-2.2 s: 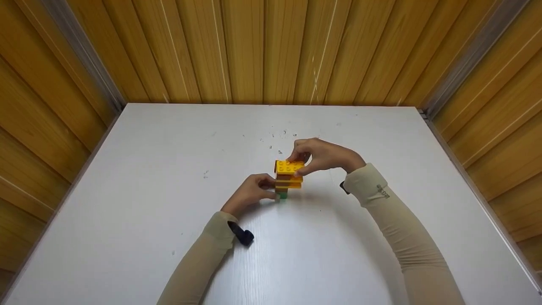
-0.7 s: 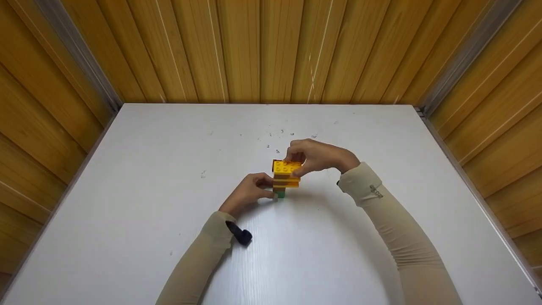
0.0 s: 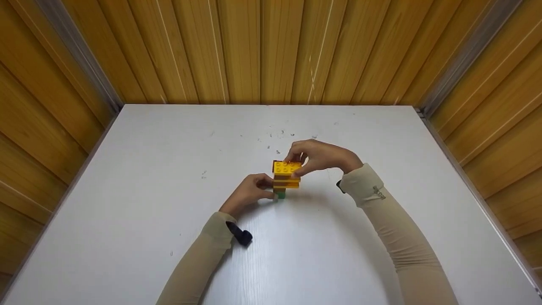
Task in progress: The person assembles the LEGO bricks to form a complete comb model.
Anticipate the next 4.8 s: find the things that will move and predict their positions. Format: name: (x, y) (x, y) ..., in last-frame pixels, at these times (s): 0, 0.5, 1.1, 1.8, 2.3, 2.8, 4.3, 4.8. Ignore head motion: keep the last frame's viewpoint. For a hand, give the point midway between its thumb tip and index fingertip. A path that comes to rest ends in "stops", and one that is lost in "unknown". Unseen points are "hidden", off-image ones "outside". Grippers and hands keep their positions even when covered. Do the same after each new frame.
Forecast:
brown square LEGO brick: (276, 164) (276, 164) (276, 164) (276, 164) (276, 163) (280, 161) (299, 155) (303, 152)
right hand: (295, 174) (293, 173) (293, 155) (286, 160) (283, 168) (285, 166) (304, 158) (308, 156)

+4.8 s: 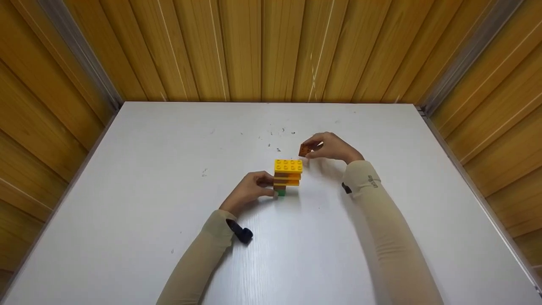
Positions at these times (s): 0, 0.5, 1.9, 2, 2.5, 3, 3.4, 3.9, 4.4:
brown square LEGO brick: (304, 151) (309, 149) (296, 149) (295, 149) (286, 155) (284, 158) stops
right hand: (309, 154) (312, 152) (301, 153) (299, 154) (291, 159) (288, 162) (288, 165) stops

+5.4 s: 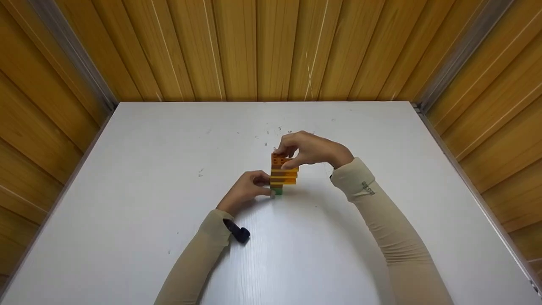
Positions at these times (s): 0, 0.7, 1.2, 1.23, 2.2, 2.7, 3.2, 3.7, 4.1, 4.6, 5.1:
right hand: (285, 166) (284, 165) (284, 166) (284, 166) (297, 156) (314, 154) (330, 153) (345, 156) (354, 161) (357, 167) (357, 169)

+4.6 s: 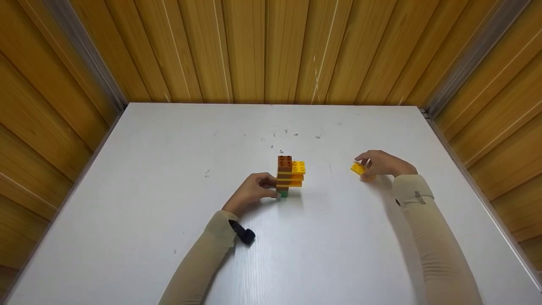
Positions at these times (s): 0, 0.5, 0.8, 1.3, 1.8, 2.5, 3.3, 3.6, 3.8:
flat yellow LEGO plate: (362, 171) (361, 171) (360, 171) (357, 170) (352, 169) (343, 166) (328, 161) (322, 158) (319, 155)
right hand: (363, 171) (363, 173) (361, 173) (359, 173) (354, 172) (345, 169) (330, 166) (324, 163) (320, 160)

